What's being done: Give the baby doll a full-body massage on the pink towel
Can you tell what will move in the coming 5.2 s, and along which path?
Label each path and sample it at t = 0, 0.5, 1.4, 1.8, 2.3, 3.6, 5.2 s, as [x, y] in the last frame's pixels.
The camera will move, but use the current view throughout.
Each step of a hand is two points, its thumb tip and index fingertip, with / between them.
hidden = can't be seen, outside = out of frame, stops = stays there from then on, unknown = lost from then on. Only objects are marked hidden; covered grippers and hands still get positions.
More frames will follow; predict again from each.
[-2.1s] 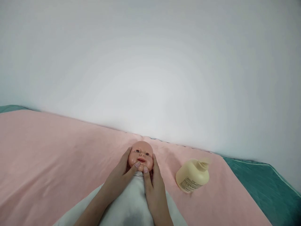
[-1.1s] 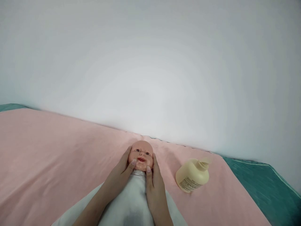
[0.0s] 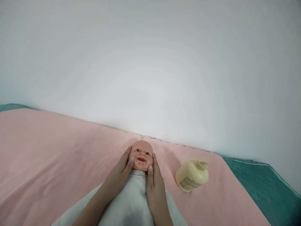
baby doll in white outfit: [132, 204] [132, 204] [133, 204] [134, 203] [136, 190] [126, 225] [126, 225]
left hand: [132, 155]/[130, 146] [138, 163]/[129, 146] [136, 160]/[129, 146] [139, 162]/[132, 145] [133, 160]/[131, 147] outside [207, 158]/[203, 158]
right hand: [152, 163]/[154, 153] [145, 165]/[154, 153] [150, 164]/[154, 153] [146, 165]/[154, 153] [154, 168]/[155, 155] outside [199, 184]/[204, 155]

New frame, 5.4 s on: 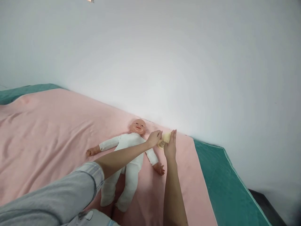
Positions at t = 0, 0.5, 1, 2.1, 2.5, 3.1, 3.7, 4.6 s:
left hand: [164, 130]/[164, 136] [146, 177]/[150, 149] [132, 165]/[141, 152] [129, 160]/[135, 158] [132, 145]/[136, 138] [127, 144]/[131, 137] [135, 148]/[138, 140] [129, 150]/[133, 142]
right hand: [168, 141]/[174, 130] [153, 152]/[140, 139] [148, 157]/[139, 152] [140, 145]/[141, 138] [136, 157]/[133, 150] [139, 148]/[141, 140] [144, 151]/[143, 144] [139, 147]/[141, 139]

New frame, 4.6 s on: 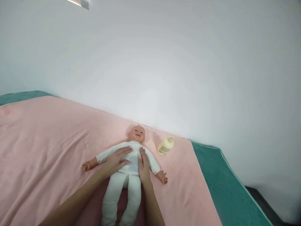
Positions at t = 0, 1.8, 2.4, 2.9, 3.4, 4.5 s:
left hand: [129, 160]/[133, 150] [118, 150]/[121, 143] [88, 159]/[89, 157] [94, 146]/[96, 144] [125, 166]/[130, 161] [92, 152]/[92, 150]
right hand: [140, 155]/[141, 147] [140, 158]/[142, 150] [167, 174]/[163, 171] [167, 163]/[163, 159] [138, 169]/[140, 160] [166, 170]/[163, 167]

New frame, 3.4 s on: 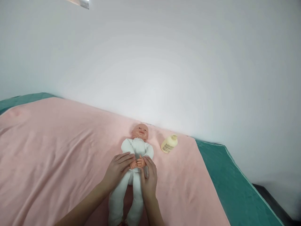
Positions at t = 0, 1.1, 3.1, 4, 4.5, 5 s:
left hand: [130, 164]/[135, 158] [97, 150]/[98, 149] [105, 152]/[105, 146] [122, 162]/[125, 155] unknown
right hand: [143, 166]/[145, 157] [171, 167]/[167, 164] [166, 165]/[169, 161] [161, 166]/[166, 159] unknown

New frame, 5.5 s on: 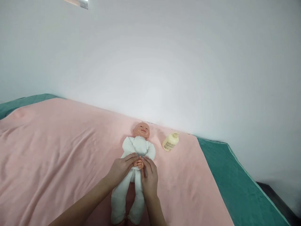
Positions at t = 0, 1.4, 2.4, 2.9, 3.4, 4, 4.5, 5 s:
left hand: [132, 161]/[139, 158] [112, 152]/[110, 145] [117, 153]/[117, 145] unknown

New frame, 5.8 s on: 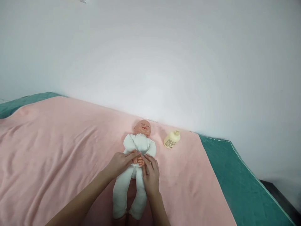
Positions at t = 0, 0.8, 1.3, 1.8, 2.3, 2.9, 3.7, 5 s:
left hand: [133, 158]/[139, 153] [114, 137]/[111, 130] [129, 121]/[129, 124] [125, 122]/[125, 121] [105, 151]/[102, 148] [115, 151]/[113, 145] [129, 123]/[129, 129] [115, 159]/[113, 150]
right hand: [145, 164]/[142, 156] [169, 151]/[171, 146] [158, 127]/[157, 127] [158, 133]/[159, 130] [158, 167]/[160, 158] [162, 160]/[163, 153] [157, 129]/[154, 130] [161, 165]/[164, 158]

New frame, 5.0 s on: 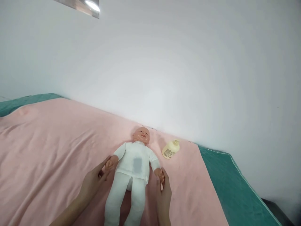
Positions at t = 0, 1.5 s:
left hand: [111, 167]/[110, 157] [118, 153]/[115, 146]
right hand: [159, 176]/[162, 169] [157, 167]/[160, 162]

